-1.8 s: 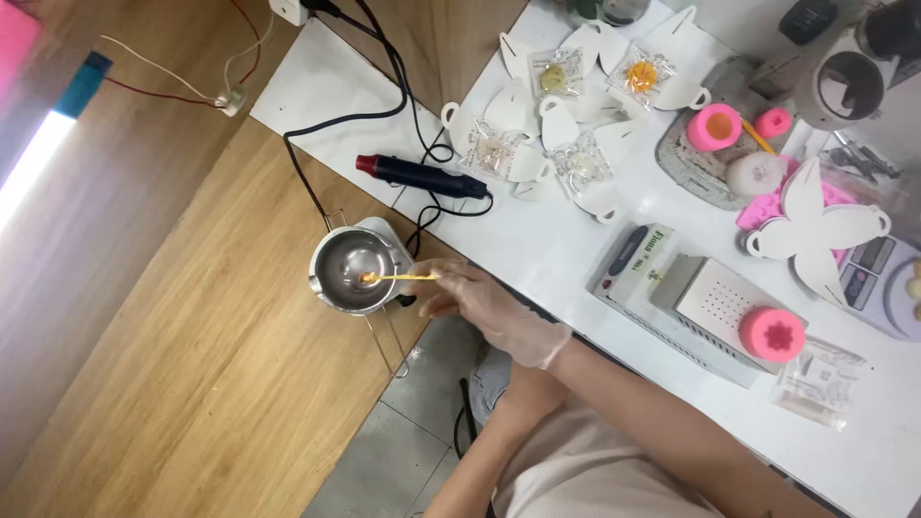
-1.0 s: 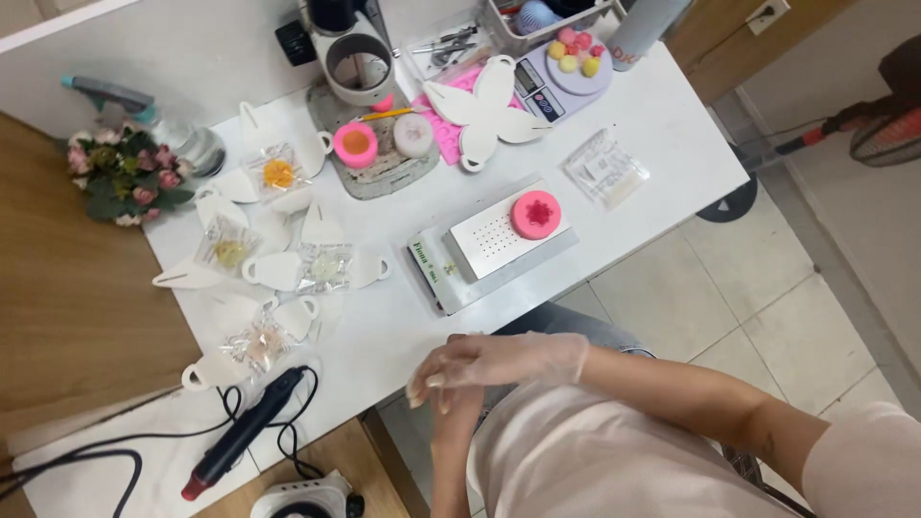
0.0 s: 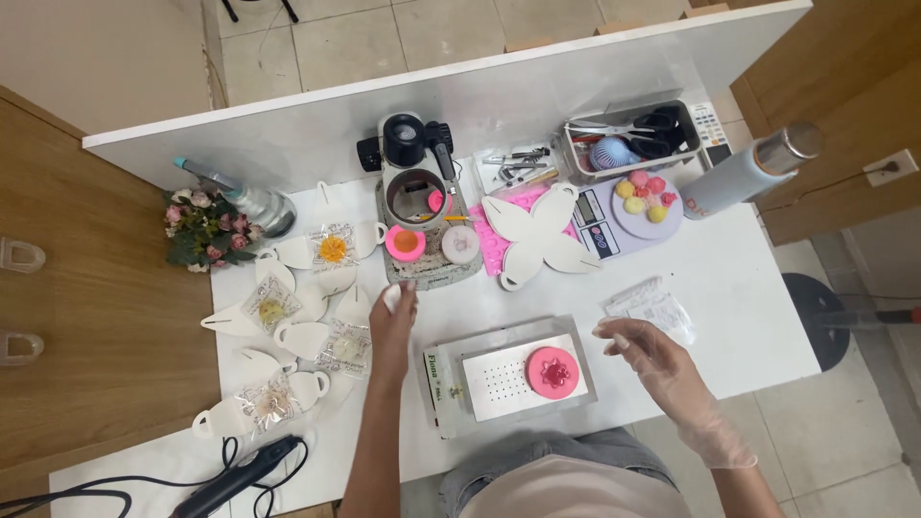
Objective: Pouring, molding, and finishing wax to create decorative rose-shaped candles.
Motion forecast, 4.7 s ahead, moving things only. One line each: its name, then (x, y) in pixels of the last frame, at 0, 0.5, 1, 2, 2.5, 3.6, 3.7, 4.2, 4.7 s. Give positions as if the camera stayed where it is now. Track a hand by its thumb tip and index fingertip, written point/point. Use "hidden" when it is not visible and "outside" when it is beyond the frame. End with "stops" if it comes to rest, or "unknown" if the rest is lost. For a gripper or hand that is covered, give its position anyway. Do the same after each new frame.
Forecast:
pink round mold with orange wax: (406, 242) (415, 247) (407, 239) (421, 311) (423, 302) stops
pink mold with red flower cavity: (553, 371) (553, 371) (553, 371) (553, 371) (532, 347) (454, 291) (439, 281) (399, 223) (384, 197)
white tissue: (391, 298) (412, 208) (394, 230) (413, 316) hidden (435, 314) (420, 306) (390, 247) (373, 215)
left hand: (409, 287)/(415, 288) (392, 191)/(406, 182) (422, 257)/(389, 221) (438, 324)/(420, 285) (528, 383)/(515, 329) (458, 324)/(440, 281) (444, 313)/(426, 272) (409, 253)/(395, 223) (387, 226)/(377, 196)
right hand: (616, 344)/(602, 330) (614, 303)/(599, 302) (591, 349)/(583, 312) (550, 383)/(542, 321) (550, 380)/(540, 328) (480, 320)/(470, 276) (466, 309)/(457, 265) (416, 253)/(410, 209) (418, 223)/(418, 206)

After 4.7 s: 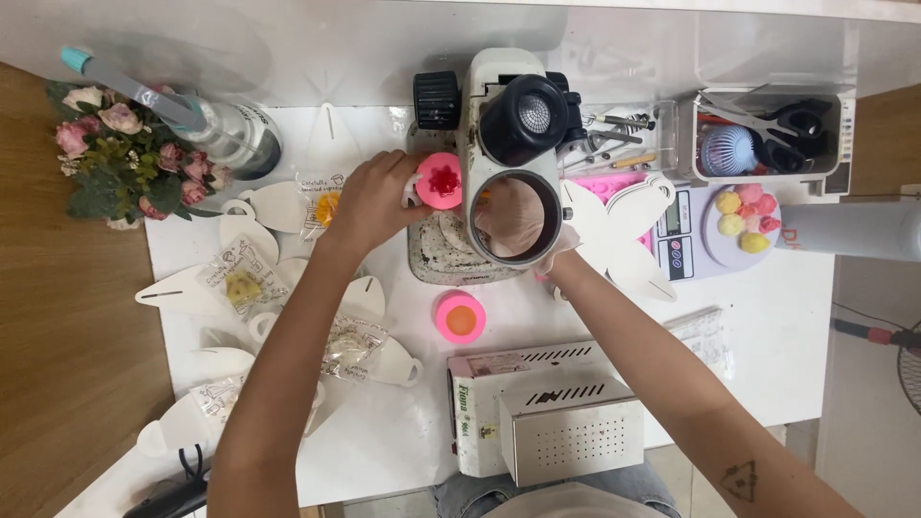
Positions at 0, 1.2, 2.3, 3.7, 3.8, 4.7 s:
pink round mold with orange wax: (460, 318) (460, 318) (436, 302) outside outside outside
pink mold with red flower cavity: (442, 180) (444, 182) (448, 220) stops
white tissue: (412, 190) (419, 190) (388, 460) (541, 492) (567, 506) (696, 506)
left hand: (429, 210)/(424, 162) (433, 209)/(434, 160) (375, 453)/(379, 419) (539, 487)/(512, 409) (556, 511)/(550, 428) (682, 506)/(692, 468)
right hand: (474, 214)/(478, 186) (482, 229)/(489, 194) (430, 321)/(446, 272) outside outside outside

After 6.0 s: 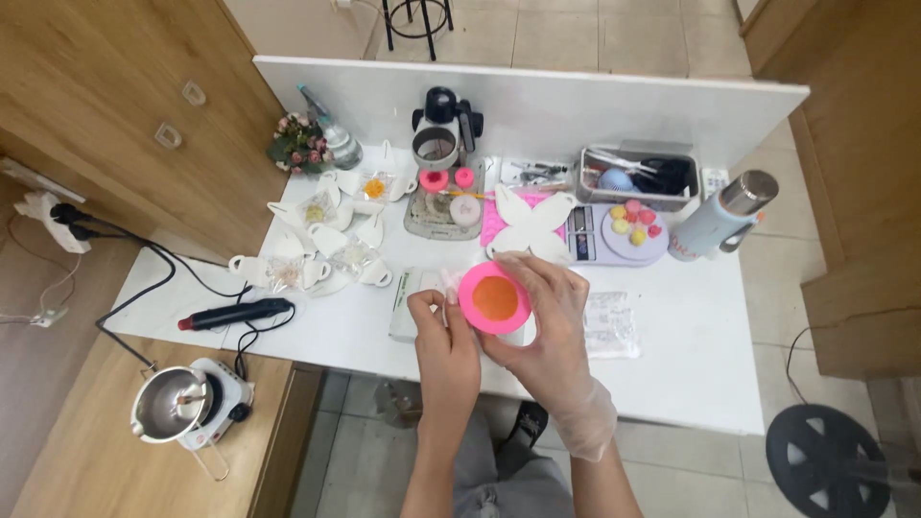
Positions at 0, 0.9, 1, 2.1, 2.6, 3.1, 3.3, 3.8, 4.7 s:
pink round mold with orange wax: (494, 298) (459, 311) (451, 309) (533, 342) (537, 330) (536, 312) (532, 313) (559, 329) (553, 311)
white tissue: (449, 288) (447, 304) (445, 310) (490, 328) (495, 304) (508, 319) (509, 309) (531, 321) (489, 291)
left hand: (455, 299)/(450, 304) (424, 288)/(437, 310) (442, 290)/(434, 300) (498, 318)/(511, 300) (479, 297)/(498, 269) (465, 307)/(507, 279) (511, 307)/(528, 293) (530, 322)/(536, 287) (484, 306)/(487, 276)
right hand: (485, 332)/(503, 263) (456, 343)/(469, 280) (444, 341)/(461, 278) (590, 328)/(542, 353) (588, 326)/(543, 342) (562, 334)/(544, 322) (562, 331)/(546, 331) (604, 323)/(569, 339) (585, 328)/(558, 321)

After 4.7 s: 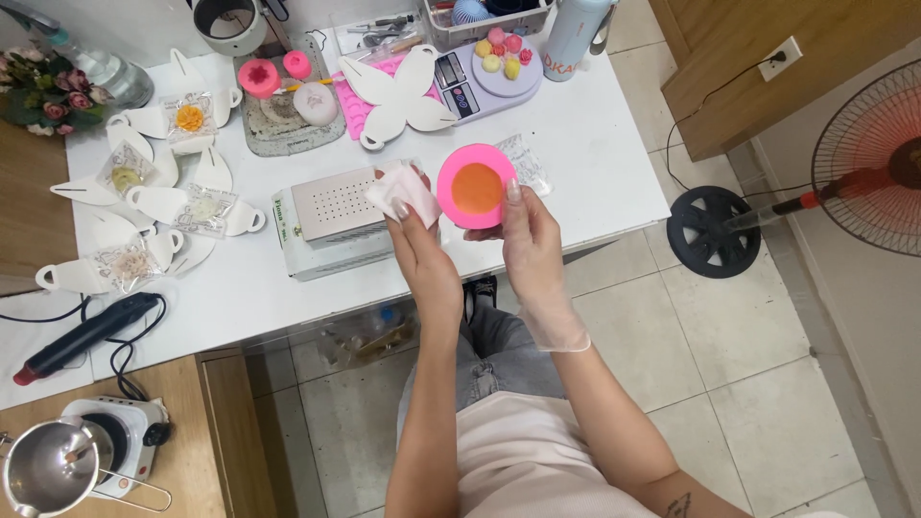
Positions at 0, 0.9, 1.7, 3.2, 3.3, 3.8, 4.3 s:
pink round mold with orange wax: (476, 186) (482, 185) (503, 189) (508, 196) (508, 196) (507, 195) (485, 207)
white tissue: (403, 194) (460, 201) (474, 188) (471, 201) (470, 199) (469, 196) (447, 205)
left hand: (405, 210)/(395, 181) (453, 204)/(438, 167) (478, 208)/(436, 158) (484, 210)/(433, 168) (479, 207)/(441, 167) (475, 207)/(446, 168) (453, 204)/(449, 186)
right hand: (514, 186)/(484, 196) (516, 183)/(500, 195) (542, 169)/(514, 203) (553, 169)/(516, 201) (552, 169)/(514, 198) (555, 171)/(515, 203) (538, 168)/(515, 210)

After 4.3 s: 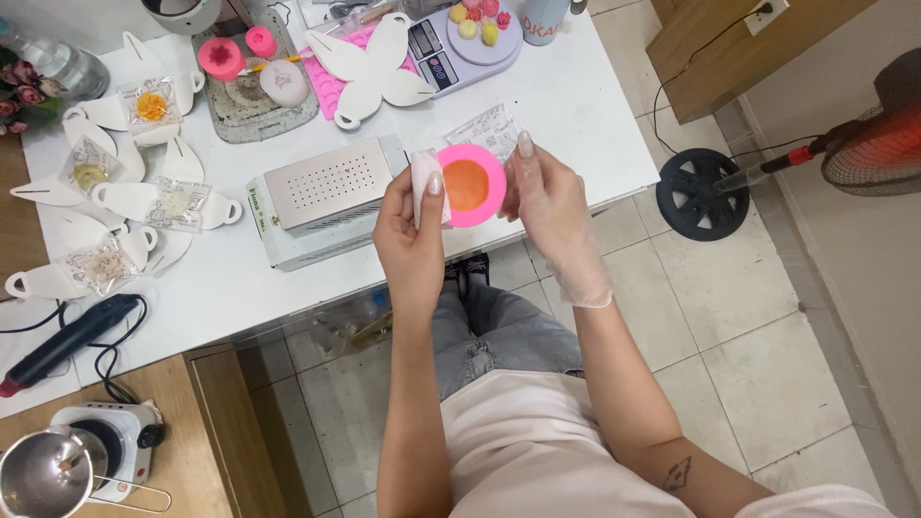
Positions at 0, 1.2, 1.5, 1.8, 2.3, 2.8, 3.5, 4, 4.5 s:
pink round mold with orange wax: (468, 184) (474, 201) (466, 192) (461, 169) (478, 183) (485, 191) (478, 188) (460, 159) (475, 130)
white tissue: (427, 184) (441, 186) (423, 164) (407, 173) (441, 159) (450, 182) (443, 176) (426, 175) (432, 126)
left hand: (433, 183)/(429, 164) (466, 186)/(443, 157) (423, 188)/(423, 168) (419, 191)/(416, 169) (434, 185)/(428, 146) (461, 190)/(445, 150) (459, 182)/(423, 139) (442, 179)/(395, 137) (437, 138)/(405, 74)
right hand: (521, 139)/(500, 186) (493, 161)/(476, 196) (497, 155)/(474, 192) (500, 159)/(474, 184) (517, 144)/(497, 184) (508, 147)/(493, 185) (507, 151)/(489, 190) (492, 161)/(474, 168) (509, 98)/(475, 135)

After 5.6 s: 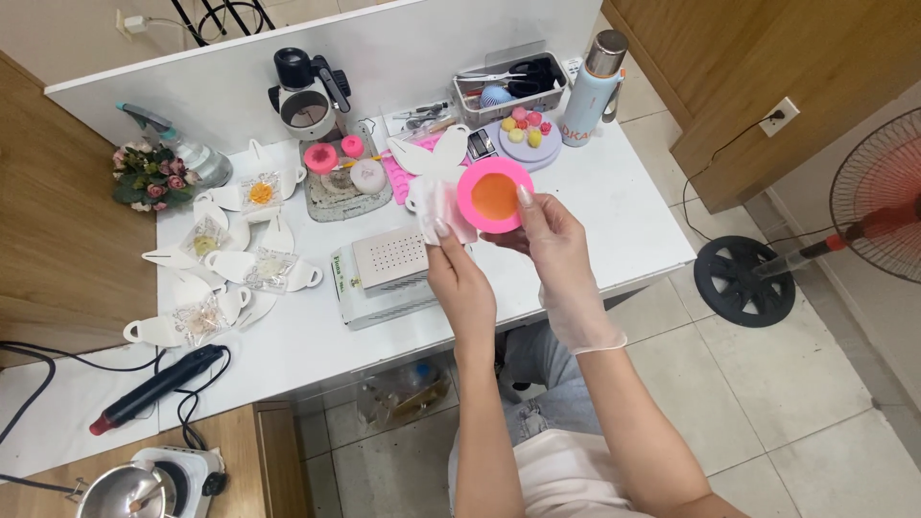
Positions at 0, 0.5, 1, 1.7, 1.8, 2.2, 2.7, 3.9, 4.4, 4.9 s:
pink round mold with orange wax: (495, 196) (479, 207) (476, 206) (493, 244) (495, 243) (493, 245) (481, 228) (491, 221) (514, 230) (499, 249)
white tissue: (439, 207) (438, 215) (423, 224) (468, 235) (469, 234) (470, 237) (427, 243) (469, 231) (488, 233) (471, 239)
left hand: (445, 229)/(453, 217) (455, 235)/(458, 218) (429, 245)/(440, 217) (472, 235)/(459, 210) (472, 236)/(460, 210) (461, 238)/(457, 219) (403, 256)/(424, 226) (467, 243)/(451, 214) (482, 241)/(470, 211) (478, 251)/(465, 217)
right hand: (525, 190)/(504, 208) (506, 213)/(492, 222) (501, 215)/(496, 232) (503, 213)/(507, 242) (509, 208)/(508, 241) (511, 208)/(499, 244) (513, 210)/(486, 228) (516, 219)/(509, 229) (545, 201)/(522, 223) (523, 210)/(516, 239)

